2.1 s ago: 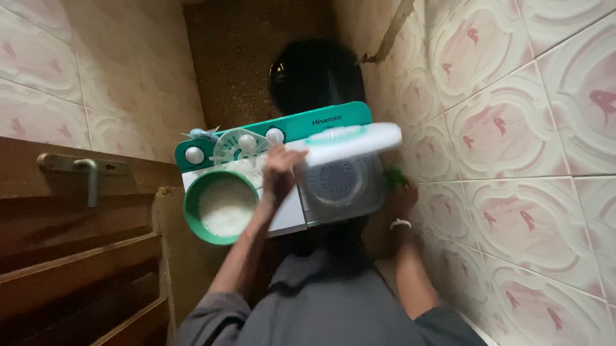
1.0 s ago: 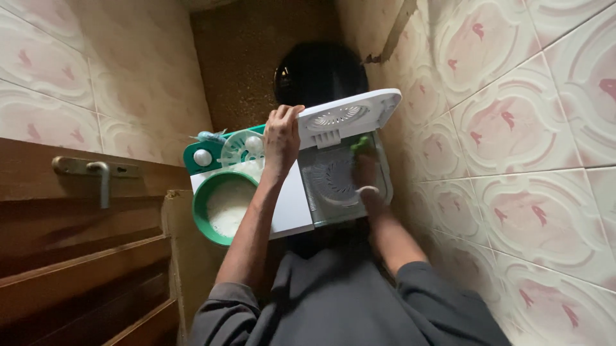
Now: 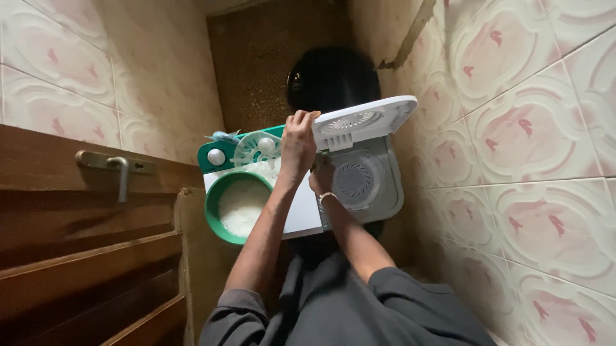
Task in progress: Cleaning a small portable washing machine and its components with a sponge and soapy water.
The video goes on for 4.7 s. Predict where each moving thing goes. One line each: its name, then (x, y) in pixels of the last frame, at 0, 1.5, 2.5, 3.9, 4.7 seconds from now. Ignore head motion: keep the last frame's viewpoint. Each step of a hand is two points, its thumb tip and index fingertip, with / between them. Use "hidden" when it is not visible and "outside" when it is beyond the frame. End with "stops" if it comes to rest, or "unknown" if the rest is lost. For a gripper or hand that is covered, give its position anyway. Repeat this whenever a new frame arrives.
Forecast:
green mesh sponge: (321, 157) (369, 148) (393, 138) (388, 144) (351, 149)
white spin dryer lid with round vent: (358, 122) (357, 121) (353, 116) (358, 180) (361, 179)
left hand: (309, 125)/(317, 112) (315, 121)/(315, 113) (310, 118)/(308, 109) (347, 224)/(359, 194) (353, 225)/(348, 187)
right hand: (314, 166)/(313, 158) (370, 150)/(376, 143) (400, 138)/(396, 134) (384, 151)/(387, 137) (365, 142)/(363, 135)

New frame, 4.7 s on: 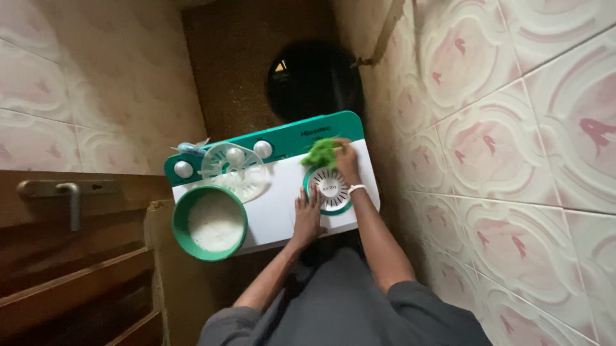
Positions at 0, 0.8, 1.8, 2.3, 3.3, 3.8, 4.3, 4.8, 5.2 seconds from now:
green mesh sponge: (322, 153) (322, 144) (316, 112) (279, 127) (351, 110) (370, 196) (365, 168) (337, 228) (350, 223)
left hand: (326, 232)/(319, 193) (326, 233)/(316, 189) (327, 194)/(310, 149) (329, 197)/(309, 153) (328, 203)/(312, 150) (327, 206)/(309, 153) (321, 205)/(309, 162) (306, 187)/(315, 168) (300, 192)/(314, 174)
right hand: (337, 146)/(335, 138) (324, 152)/(319, 137) (319, 110)/(322, 109) (276, 126)/(274, 121) (350, 121)/(354, 104) (368, 200)/(380, 192) (367, 175)/(369, 170) (328, 229)/(337, 226) (337, 219)/(337, 217)

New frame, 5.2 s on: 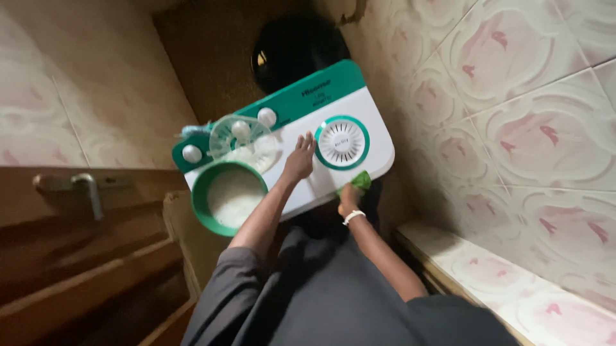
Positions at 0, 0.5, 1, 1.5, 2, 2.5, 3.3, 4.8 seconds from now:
green mesh sponge: (360, 182) (341, 175) (320, 180) (334, 145) (349, 108) (255, 93) (234, 103) (310, 63)
left hand: (305, 159)/(314, 138) (305, 178)/(311, 159) (292, 181)/(288, 166) (284, 175)/(276, 158) (309, 167)/(306, 141) (310, 164)/(300, 139) (317, 156)/(295, 131) (328, 178)/(295, 135)
right hand: (347, 180)/(346, 179) (337, 179)/(345, 181) (321, 192)/(304, 184) (317, 191)/(296, 190) (363, 107)/(359, 94) (257, 94)/(249, 87) (236, 100)/(233, 100) (315, 74)/(304, 67)

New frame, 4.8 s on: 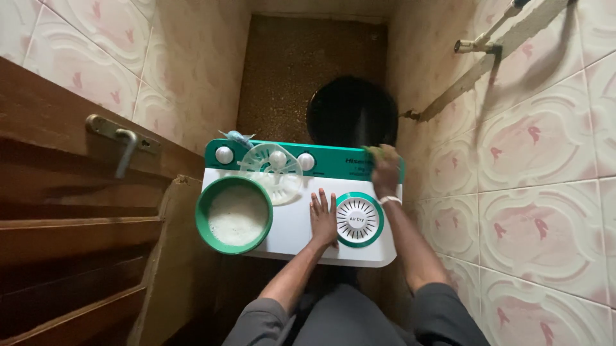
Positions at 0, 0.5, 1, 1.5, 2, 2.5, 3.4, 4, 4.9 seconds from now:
green mesh sponge: (379, 151) (327, 175) (341, 180) (318, 239) (339, 235) (331, 230) (344, 232) (345, 189) (333, 208)
left hand: (334, 246)/(329, 194) (341, 248)/(328, 210) (318, 241)/(324, 224) (312, 244)/(309, 222) (317, 220)/(316, 223) (319, 217)/(322, 207) (332, 224)/(331, 228) (325, 189)/(322, 192) (320, 216)/(314, 203)
right hand: (378, 161)/(372, 150) (319, 190)/(315, 174) (337, 195)/(332, 181) (322, 247)/(309, 235) (360, 223)/(350, 228) (336, 242)/(333, 229) (359, 223)/(350, 217) (365, 199)/(370, 187) (335, 220)/(348, 198)

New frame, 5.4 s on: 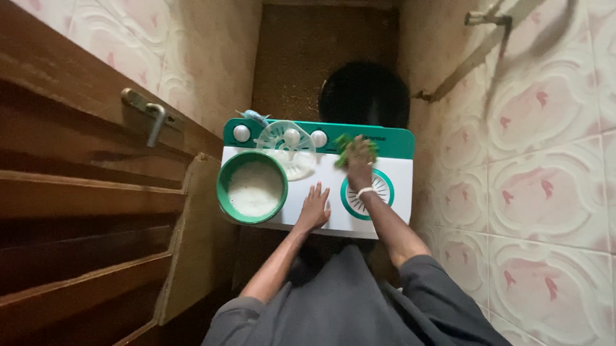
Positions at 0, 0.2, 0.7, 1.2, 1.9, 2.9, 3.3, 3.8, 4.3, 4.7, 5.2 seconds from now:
green mesh sponge: (352, 149) (344, 148) (377, 159) (397, 160) (344, 137) (347, 154) (341, 160) (392, 167) (355, 203) (310, 168) (348, 185)
white perforated plastic disc: (287, 150) (287, 150) (287, 150) (287, 150) (287, 150) (287, 150) (287, 150) (287, 150) (287, 150) (284, 146) (326, 150)
left hand: (330, 209)/(327, 185) (326, 213)/(328, 187) (322, 213)/(329, 188) (321, 211)/(329, 189) (323, 220)/(324, 196) (319, 221)/(324, 198) (319, 221)/(322, 198) (316, 222)/(319, 201) (316, 214)/(313, 197) (305, 206)/(303, 191) (303, 189)/(290, 169)
right hand: (342, 162)/(345, 141) (333, 162)/(332, 142) (366, 169)/(366, 145) (382, 170)/(391, 150) (340, 152)/(341, 133) (329, 168)/(321, 150) (332, 176)/(332, 162) (385, 175)/(382, 161) (357, 209)/(351, 195) (310, 148)/(313, 150) (352, 171)/(352, 176)

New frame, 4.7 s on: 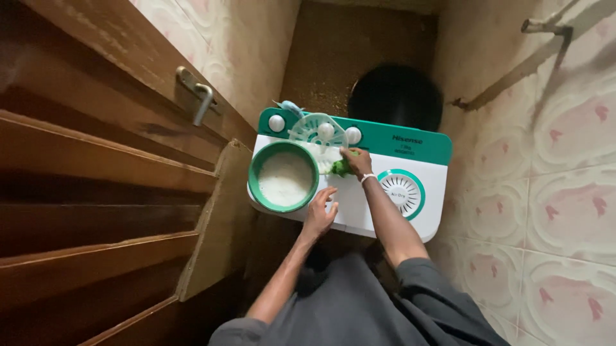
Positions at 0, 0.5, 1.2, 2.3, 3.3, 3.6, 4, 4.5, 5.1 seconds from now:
green mesh sponge: (341, 167) (379, 189) (389, 181) (365, 188) (363, 198) (358, 204) (379, 170) (355, 198) (354, 188)
white perforated plastic disc: (319, 142) (364, 151) (355, 169) (365, 166) (365, 171) (369, 177) (376, 189) (372, 181) (374, 183)
left hand: (337, 204)/(336, 189) (337, 187)/(326, 166) (346, 180)/(356, 172) (332, 172)/(361, 170) (323, 178)/(361, 176) (325, 183)/(352, 162) (337, 186)/(364, 179) (321, 175)/(354, 164) (328, 170)/(358, 159)
right hand: (344, 148)/(346, 150) (386, 174)/(385, 180) (409, 178)/(387, 172) (367, 181)/(373, 178) (350, 210)/(357, 195) (353, 218)/(353, 202) (374, 178)/(382, 167) (348, 209)/(347, 198) (347, 202)/(349, 194)

